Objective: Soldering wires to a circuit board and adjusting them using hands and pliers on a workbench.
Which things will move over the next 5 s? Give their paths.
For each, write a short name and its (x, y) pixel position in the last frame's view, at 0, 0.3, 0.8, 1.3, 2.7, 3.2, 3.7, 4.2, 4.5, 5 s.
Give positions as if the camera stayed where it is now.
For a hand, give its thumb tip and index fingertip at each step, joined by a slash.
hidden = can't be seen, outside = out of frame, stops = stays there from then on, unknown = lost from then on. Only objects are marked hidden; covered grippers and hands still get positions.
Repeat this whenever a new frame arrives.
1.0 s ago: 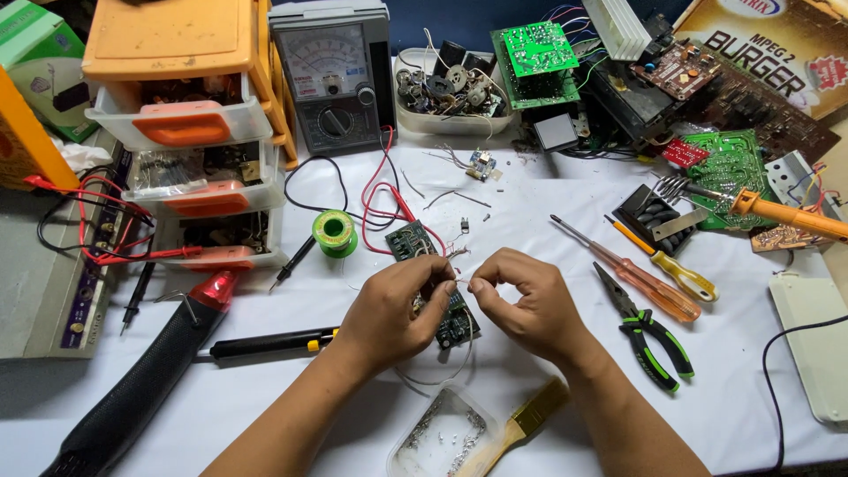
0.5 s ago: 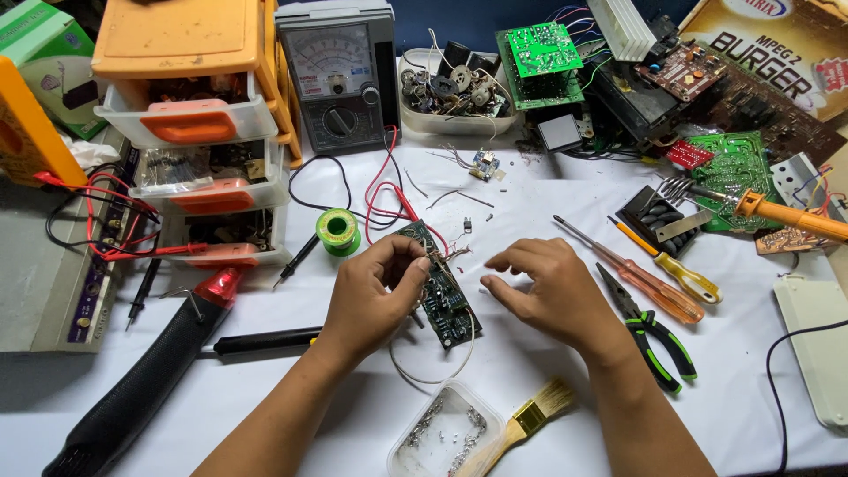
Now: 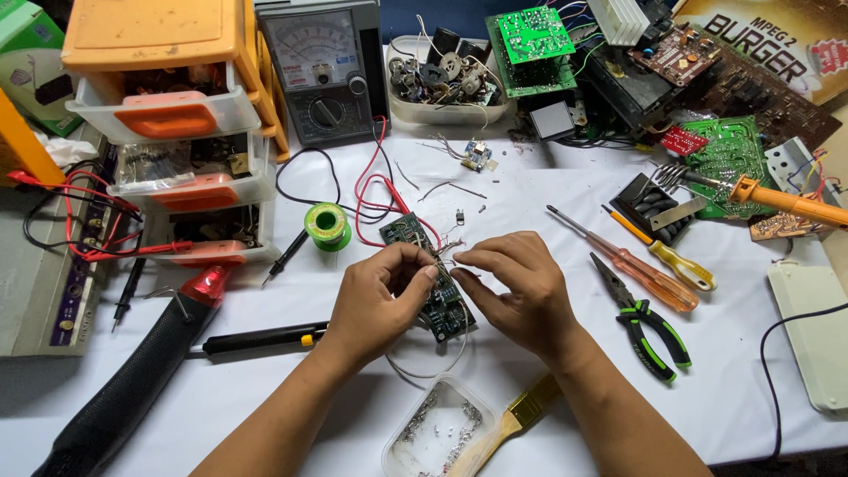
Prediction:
green and black pliers: (635, 315) (635, 315) (635, 315) (635, 315) (615, 272) (467, 244) (469, 254) (461, 263) (463, 269) (469, 275)
dark green circuit board: (432, 281) (432, 281) (432, 281) (432, 281) (426, 292) (420, 294) (420, 293) (427, 287) stops
left hand: (432, 269)/(436, 264) (436, 271)/(441, 268) (434, 269)/(439, 264) (419, 257)/(428, 246) (392, 237)/(393, 232) (395, 239)/(396, 234) (400, 242)/(400, 235) (424, 261)/(421, 251) (433, 279)/(432, 260) (433, 282)/(440, 267)
right hand: (457, 266)/(454, 257) (455, 267)/(453, 267) (462, 266)/(456, 261) (535, 226)/(523, 208) (630, 277)/(615, 292) (468, 281)/(482, 277) (475, 289)/(488, 286) (466, 286)/(483, 290) (464, 287)/(483, 289) (465, 287)/(490, 298)

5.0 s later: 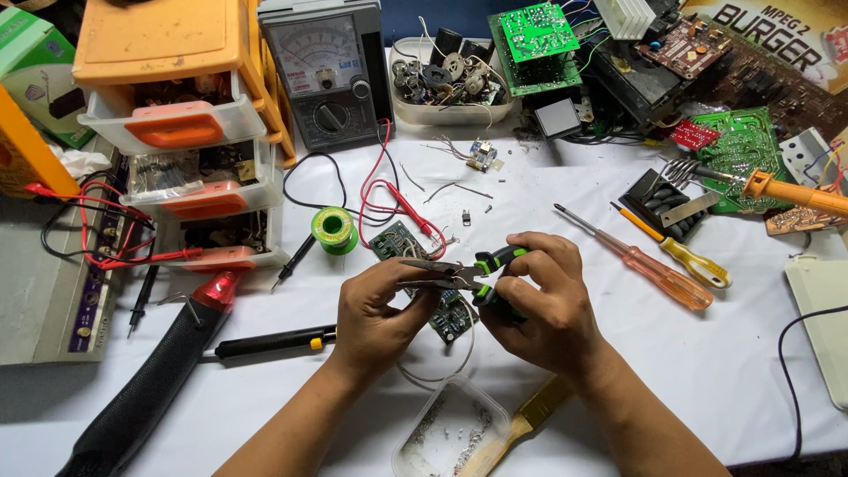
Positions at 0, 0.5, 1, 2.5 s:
left hand: (439, 285)/(446, 269) (441, 286)/(446, 274) (442, 286)/(449, 274) (458, 289)/(463, 285)
right hand: (472, 289)/(497, 299) (471, 286)/(496, 298) (478, 286)/(502, 296) (511, 286)/(487, 254)

